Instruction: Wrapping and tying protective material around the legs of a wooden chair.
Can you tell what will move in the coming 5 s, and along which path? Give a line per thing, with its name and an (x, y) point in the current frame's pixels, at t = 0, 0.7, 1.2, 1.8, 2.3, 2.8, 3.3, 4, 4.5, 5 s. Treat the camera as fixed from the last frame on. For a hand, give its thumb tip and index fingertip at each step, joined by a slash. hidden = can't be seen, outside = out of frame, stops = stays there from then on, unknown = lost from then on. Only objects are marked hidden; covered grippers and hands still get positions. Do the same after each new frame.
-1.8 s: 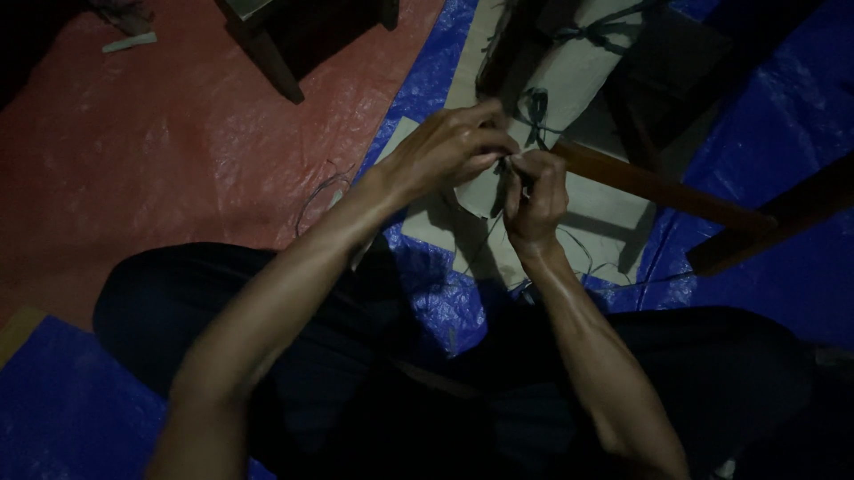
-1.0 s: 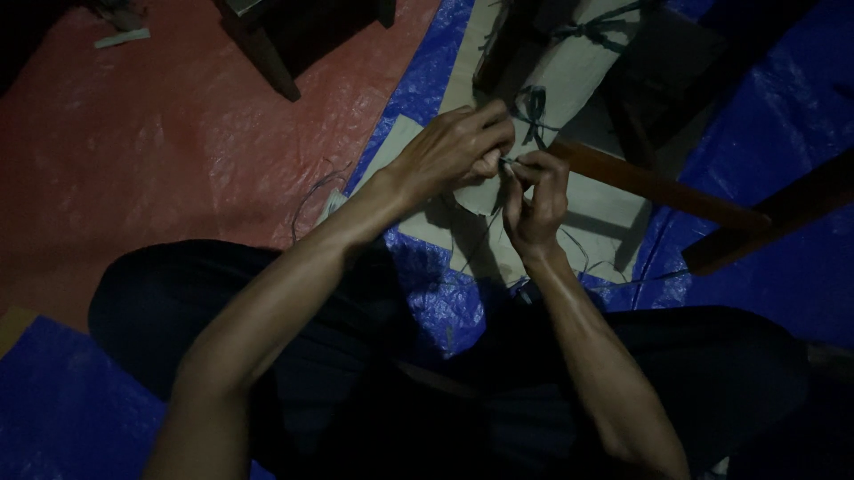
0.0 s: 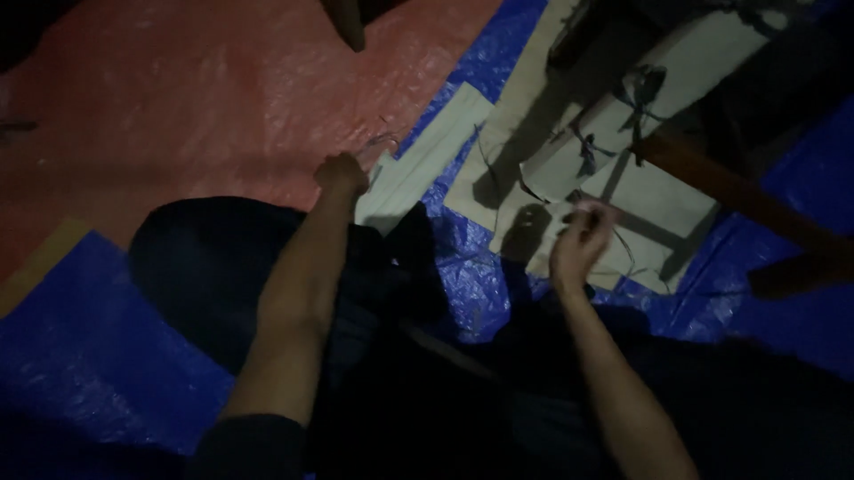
dark plastic string: (374, 144) (499, 166) (500, 186) (519, 124) (520, 90) (514, 102) (541, 113) (524, 132) (531, 115) (528, 125)
left hand: (358, 178)/(345, 165) (492, 175)/(498, 174) (489, 198)/(495, 186) (524, 102)/(529, 104) (494, 75)/(505, 71) (500, 83)/(503, 85) (525, 134)/(542, 118) (505, 126)/(506, 115) (525, 145)/(523, 141) (518, 100)/(530, 101)
right hand: (579, 205)/(578, 205) (525, 217)/(516, 219) (536, 207)/(527, 213) (558, 157)/(553, 152) (571, 143)/(568, 153) (560, 146)/(566, 151) (538, 126)/(543, 128) (545, 135)/(544, 127) (537, 129)/(537, 113) (544, 133)/(532, 119)

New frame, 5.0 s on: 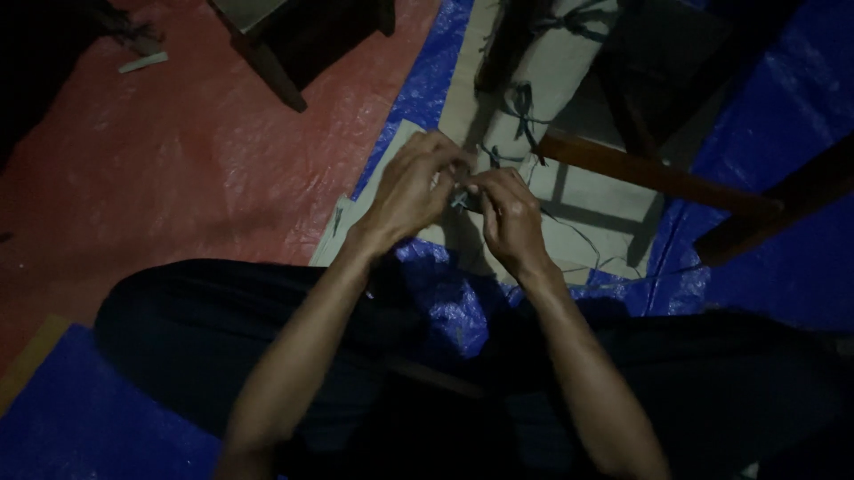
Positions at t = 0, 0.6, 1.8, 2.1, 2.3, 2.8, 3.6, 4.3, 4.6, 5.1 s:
dark plastic string: (462, 196) (476, 184) (465, 192) (464, 181) (463, 182) (465, 185) (474, 183) (466, 175) (470, 178) (478, 180)
left hand: (451, 167)/(463, 165) (473, 171)/(460, 179) (457, 191)/(452, 186) (462, 182)/(458, 176) (459, 181)/(460, 164) (450, 193)/(456, 184) (473, 187)/(473, 175) (452, 164)/(450, 165) (448, 159)/(443, 165) (474, 187)/(477, 178)
right hand: (483, 191)/(469, 181) (482, 190)/(484, 181) (477, 171)/(478, 169) (467, 183)/(464, 172) (471, 181)/(466, 173) (478, 176)/(476, 175) (480, 188)/(479, 184) (481, 190)/(475, 190) (503, 190)/(488, 191) (492, 177)/(487, 177)

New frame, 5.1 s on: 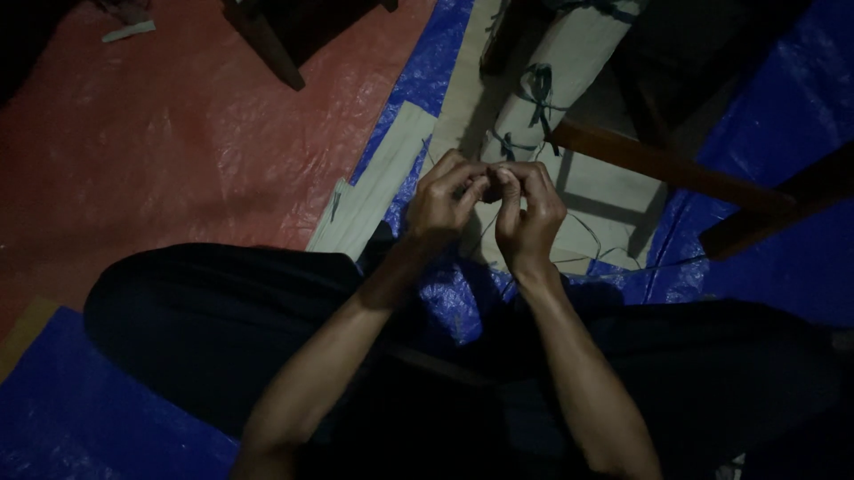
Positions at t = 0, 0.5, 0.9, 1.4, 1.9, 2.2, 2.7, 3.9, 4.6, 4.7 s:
left hand: (486, 179)/(489, 169) (472, 175)/(479, 167) (472, 179)/(480, 167) (465, 168)/(469, 160) (478, 182)/(468, 180) (477, 171)/(472, 170) (471, 172)/(477, 146) (471, 174)/(478, 161) (481, 176)/(488, 163) (483, 174)/(487, 162)
right hand: (507, 169)/(501, 169) (494, 175)/(494, 169) (486, 175)/(485, 169) (500, 178)/(492, 172) (486, 166)/(488, 163) (481, 174)/(479, 166) (489, 174)/(483, 167) (490, 177)/(485, 174) stops

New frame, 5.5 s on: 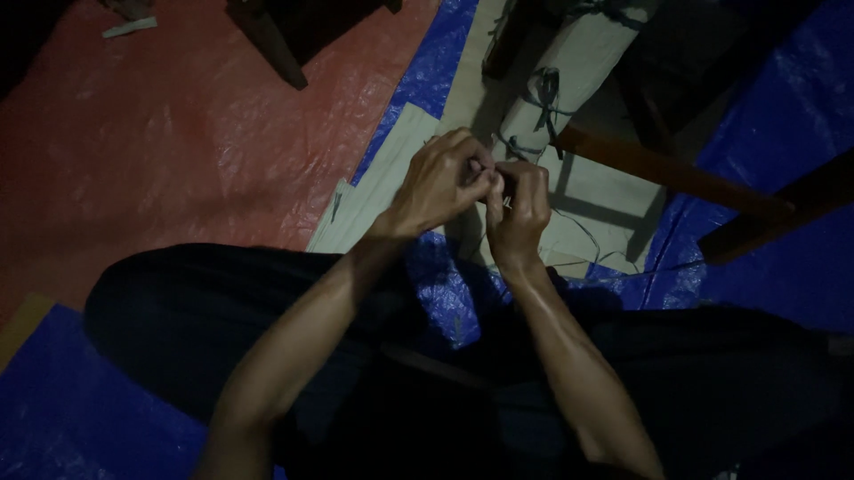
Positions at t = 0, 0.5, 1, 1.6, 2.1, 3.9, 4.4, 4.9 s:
dark plastic string: (495, 175) (500, 181) (502, 174) (494, 178) (490, 174) (424, 153) stops
notched folded cardboard strip: hidden hidden hidden hidden hidden outside (601, 363) (555, 263)
folded cardboard strip: hidden hidden hidden hidden hidden outside (636, 338) (591, 279)
left hand: (493, 175)/(482, 167) (491, 182)/(485, 172) (493, 176)/(501, 163) (493, 183)/(493, 168) (477, 168)/(478, 156) (406, 282)/(403, 275) (432, 272)/(420, 275) (538, 271)/(527, 282)
right hand: (495, 171)/(500, 166) (499, 176)/(514, 177) (501, 179)/(512, 178) (509, 185)/(508, 178) (512, 189)/(514, 183) outside (607, 378)/(621, 376) (593, 297)/(611, 281)

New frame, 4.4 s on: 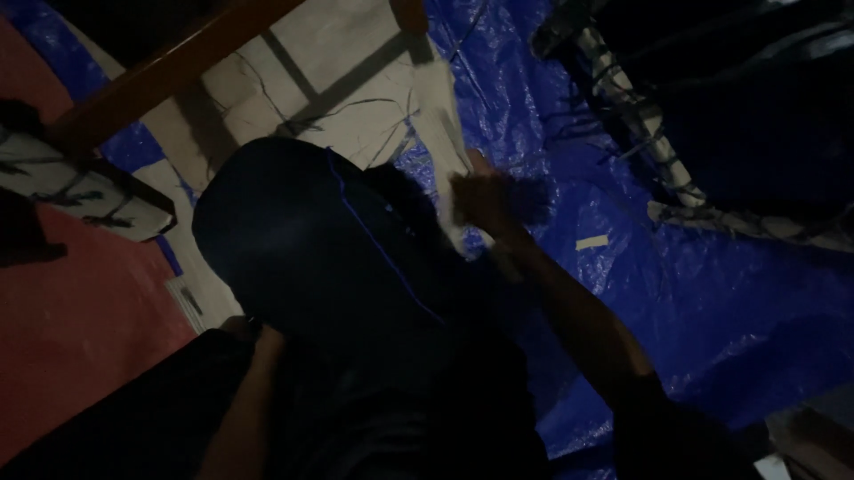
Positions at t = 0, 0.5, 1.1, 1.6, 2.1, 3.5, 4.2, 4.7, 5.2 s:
notched folded cardboard strip: (451, 180) (316, 166) (248, 185) (248, 185) (274, 187) outside outside outside (169, 10)
folded cardboard strip: (446, 133) (347, 143) (317, 136) stops
blue-green plastic string: hidden hidden (346, 126) (224, 167) (224, 167) (224, 167) (230, 155) (149, 78) (106, 80)
left hand: (301, 271)/(298, 283) (322, 185)/(333, 200) (255, 210)/(257, 205) (317, 208)/(311, 216) (319, 206)/(297, 202) (51, 94)/(46, 23) (104, 48)/(75, 0) (68, 24)/outside outside/(107, 28)
right hand: (460, 186)/(473, 170) (360, 154)/(361, 125) (336, 87)/(333, 76) (350, 140)/(362, 125) (306, 186)/(301, 176) outside (268, 158)/(272, 151) (227, 74)/(221, 75) (174, 60)/(170, 62)

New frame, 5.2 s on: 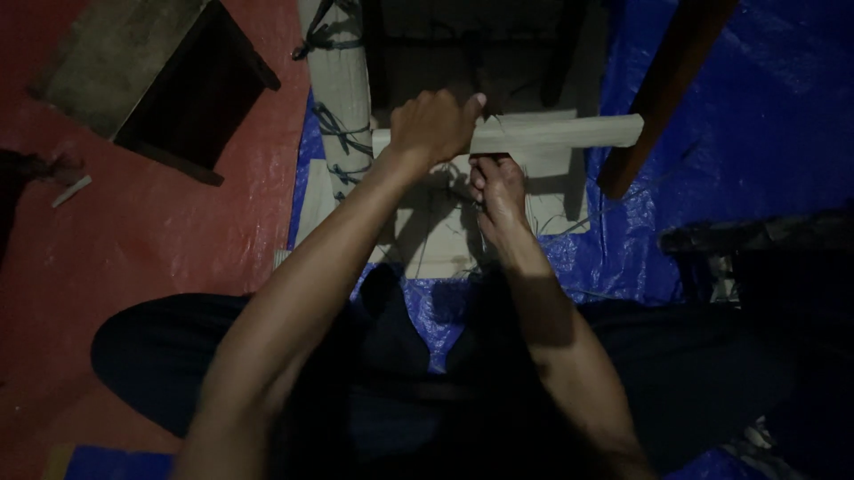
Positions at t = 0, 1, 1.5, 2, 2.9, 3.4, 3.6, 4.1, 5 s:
blue-green plastic string: (478, 180) (474, 159) (471, 151) (493, 152) (484, 169) (484, 172) (482, 162) (476, 161) (469, 157)
left hand: (481, 101)/(458, 115) (473, 124)/(478, 112) (473, 158)/(481, 143) (473, 131)/(475, 90) (471, 122)/(469, 108) (479, 165)/(473, 155) (483, 173)/(478, 180) (477, 171)/(480, 173) (472, 182)/(454, 161)
right hand: (479, 156)/(476, 156) (502, 169)/(496, 181) (475, 77)/(482, 92) (493, 178)/(498, 161) (477, 181)/(468, 191) (486, 189)/(487, 201) (482, 198)/(480, 202) (513, 178)/(508, 163) (484, 103)/(490, 93)

